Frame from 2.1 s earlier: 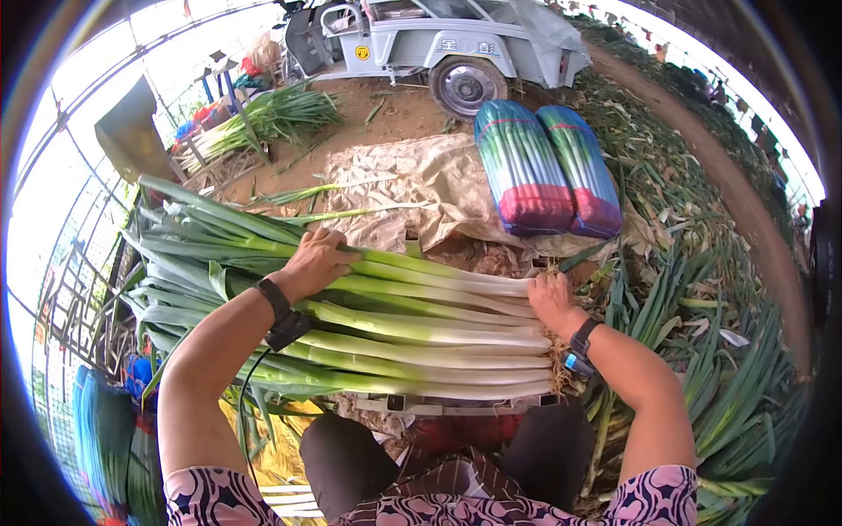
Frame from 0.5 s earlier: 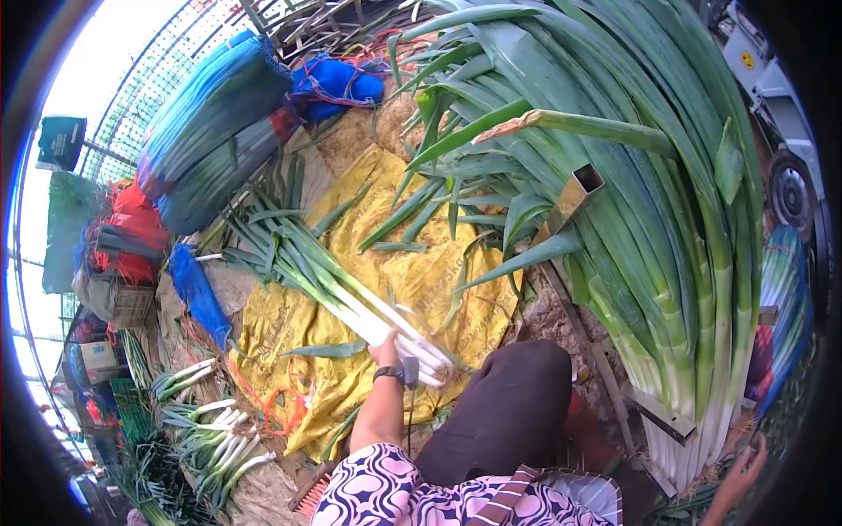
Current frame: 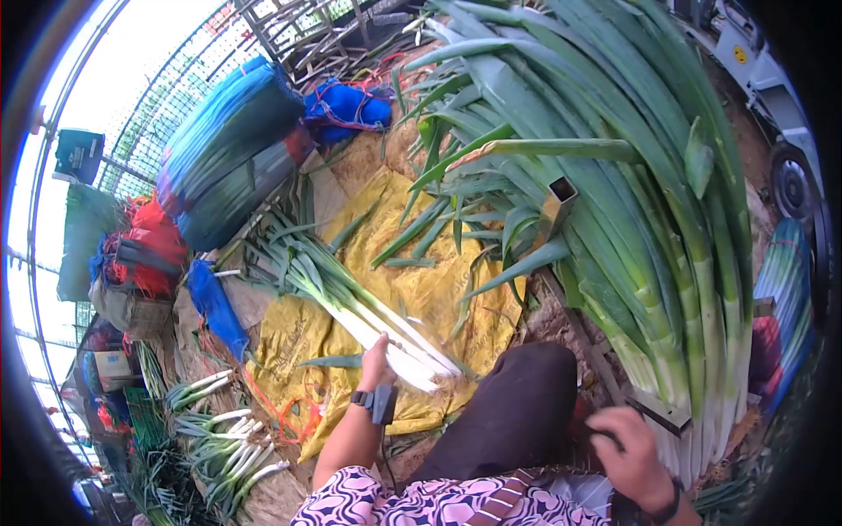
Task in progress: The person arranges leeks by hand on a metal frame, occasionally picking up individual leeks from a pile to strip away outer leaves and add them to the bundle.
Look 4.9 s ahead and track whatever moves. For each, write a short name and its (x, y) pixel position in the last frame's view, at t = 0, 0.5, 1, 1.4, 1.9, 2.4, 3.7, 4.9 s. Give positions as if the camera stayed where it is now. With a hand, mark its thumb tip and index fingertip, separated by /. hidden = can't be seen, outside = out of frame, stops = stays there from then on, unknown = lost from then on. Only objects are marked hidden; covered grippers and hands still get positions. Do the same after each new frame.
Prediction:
bunch of peeled leeks: (345, 310) (399, 329) (425, 381) (535, 388) (736, 274) (734, 296) (707, 242) (689, 269)
left hand: (383, 332)/(389, 335) (450, 369)/(464, 365) (397, 308)/(413, 285) (140, 235)/(183, 120) (783, 246)/(781, 230) (772, 243)/(773, 246) (753, 236)/(743, 219) (738, 322)/(745, 307)
right hand: (598, 444)/(597, 416) (465, 429)/(460, 407) (560, 485)/(547, 465) (686, 471)/(686, 435) (734, 422)/(741, 408) (723, 442)/(738, 424) (726, 419)/(727, 409) (733, 369)/(739, 356)

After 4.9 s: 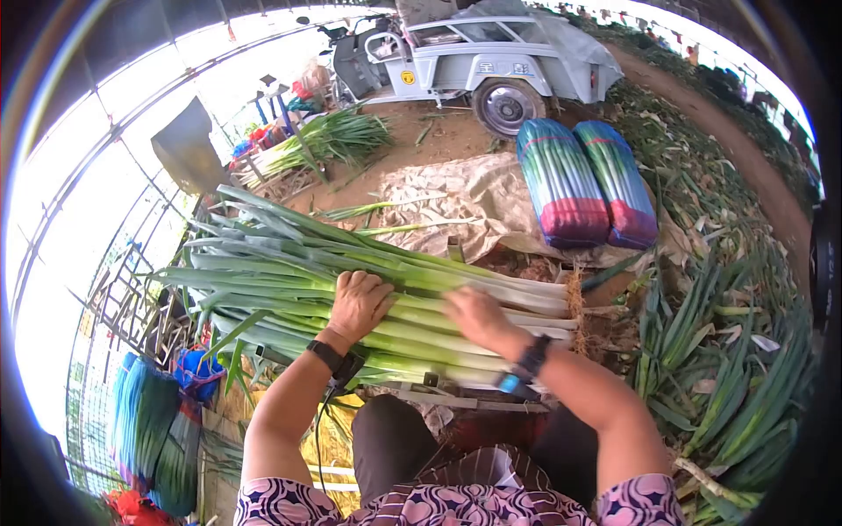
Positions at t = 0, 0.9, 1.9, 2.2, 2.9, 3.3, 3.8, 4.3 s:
small bunch of peeled leeks: (234, 460) (234, 460) (234, 460) (234, 460) (300, 476) (266, 468) (282, 447) (298, 436)
left hand: (392, 301)/(390, 288) (395, 296)/(395, 278) (402, 299)/(411, 279) (378, 320)/(385, 293) (354, 469)/(339, 492) (292, 464)/(296, 468) (317, 449)/(329, 442) (208, 444)/(212, 420)
right hand: (445, 311)/(448, 299) (563, 313)/(560, 289) (547, 320)/(545, 309) (539, 323)/(536, 298) (557, 313)/(559, 289) (476, 340)/(468, 309) (363, 481)/(365, 481) (459, 438)/(445, 429)

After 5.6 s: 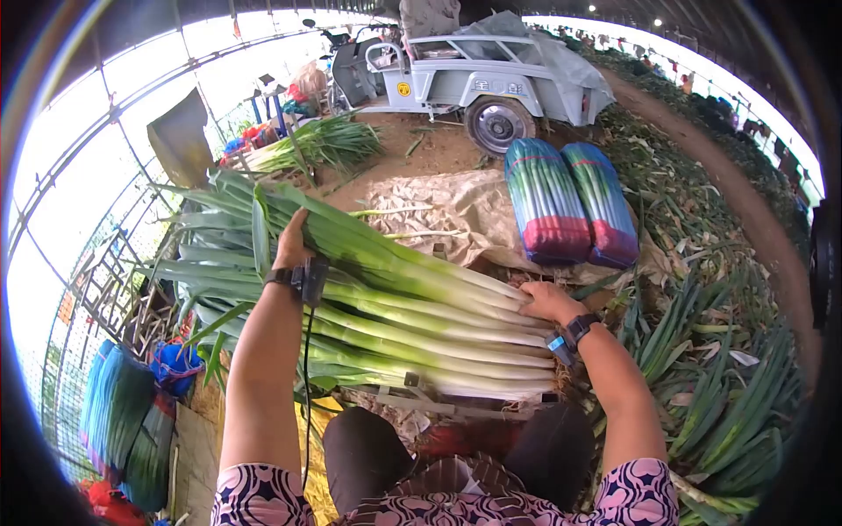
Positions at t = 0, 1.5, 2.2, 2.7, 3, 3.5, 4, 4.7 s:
small bunch of peeled leeks: (384, 258) (373, 263) (363, 254) (372, 262) (387, 268) (387, 268) (387, 268) hidden
left hand: (305, 208)/(319, 209) (326, 246)/(303, 258) (330, 276)/(315, 282) (345, 285)/(338, 260) (355, 294)/(361, 258) (343, 303)/(357, 253) (363, 286)/(366, 245) (361, 310)/(369, 262)
right hand: (520, 313)/(520, 294) (497, 302)/(501, 281) (399, 279)/(402, 254) (409, 289)/(409, 262) (414, 300)/(423, 269) (415, 313)/(421, 274) (421, 326)/(424, 283) (430, 321)/(451, 288)

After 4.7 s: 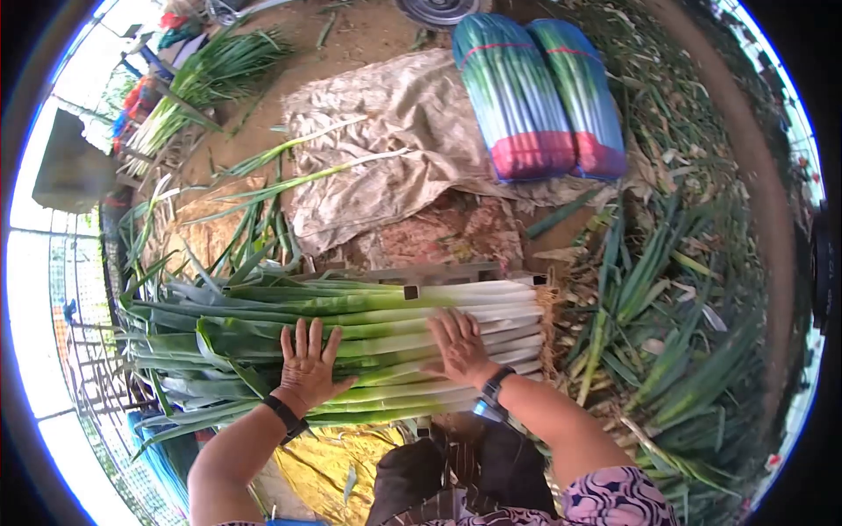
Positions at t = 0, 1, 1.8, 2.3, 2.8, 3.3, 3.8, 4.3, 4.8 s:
left hand: (351, 383)/(335, 330) (346, 373)/(334, 324) (347, 373)/(333, 325) (343, 373)/(332, 326) (339, 375)/(330, 328) (344, 368)/(335, 328) (387, 340)/(374, 293) stops
right hand: (421, 368)/(433, 320) (488, 342)/(526, 348) (491, 315)/(520, 289) (469, 324)/(491, 301) (469, 316)/(488, 298) (446, 317)/(460, 296) (447, 322)/(465, 299) (461, 314)/(477, 293) (440, 320)/(461, 299)

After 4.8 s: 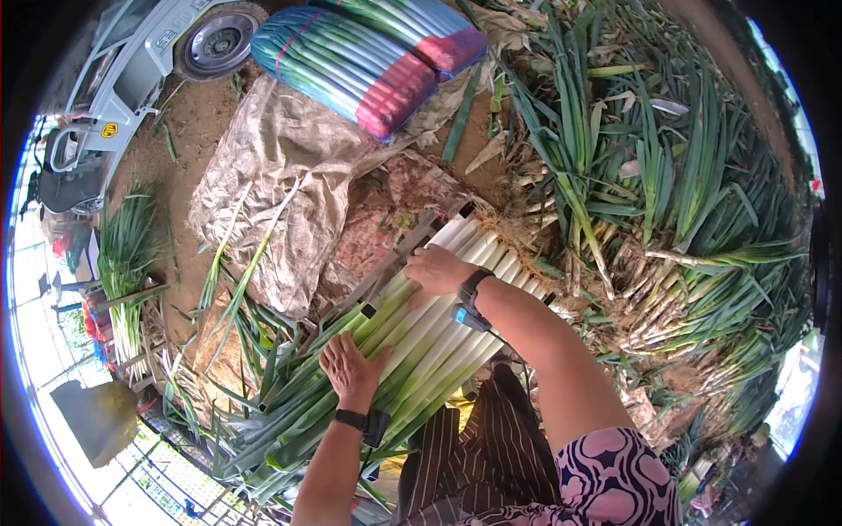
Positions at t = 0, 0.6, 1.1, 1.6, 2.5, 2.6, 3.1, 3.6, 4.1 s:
unpeeled leek with yellow-green neck: (707, 260) (707, 260) (707, 260) (707, 260) (748, 259) (747, 258) (745, 268) hidden hidden
left hand: (386, 351)/(349, 333) (387, 349)/(346, 331) (384, 346)/(347, 331) (380, 344)/(340, 325) (432, 381)/(386, 373) (444, 395)/(417, 381) (545, 378)/(533, 364) (535, 415)/(524, 403) (640, 400)/(633, 388)
right hand: (412, 306)/(417, 275) (409, 287)/(411, 277) (479, 242)/(488, 245) (474, 231)/(478, 245) (697, 252)/(695, 269) (698, 251)/(701, 271) (706, 273)/(706, 271) (606, 384)/(600, 375) (633, 454)/(627, 452)

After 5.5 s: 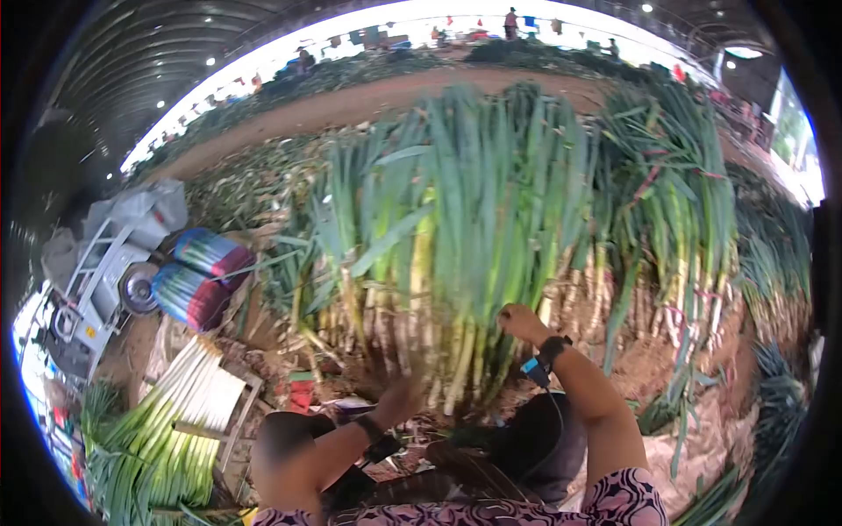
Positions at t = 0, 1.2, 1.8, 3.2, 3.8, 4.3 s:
unpeeled leek with long blue-green leaves: hidden hidden (348, 240) (371, 257) (363, 192) (394, 244)
limp pale leek leaf: hidden (334, 289) (346, 292) (313, 299) stops
left hand: (420, 399)/(422, 381) (404, 369)/(397, 360) (348, 330)/(339, 323) (347, 333)/(353, 335) (356, 352)/(354, 354) (369, 360)/(368, 359)
right hand: (494, 318)/(500, 318) (425, 275)/(436, 273) (347, 275)/(362, 252) (352, 269)/(371, 271) (352, 206)/(357, 210) (398, 254)/(388, 261)

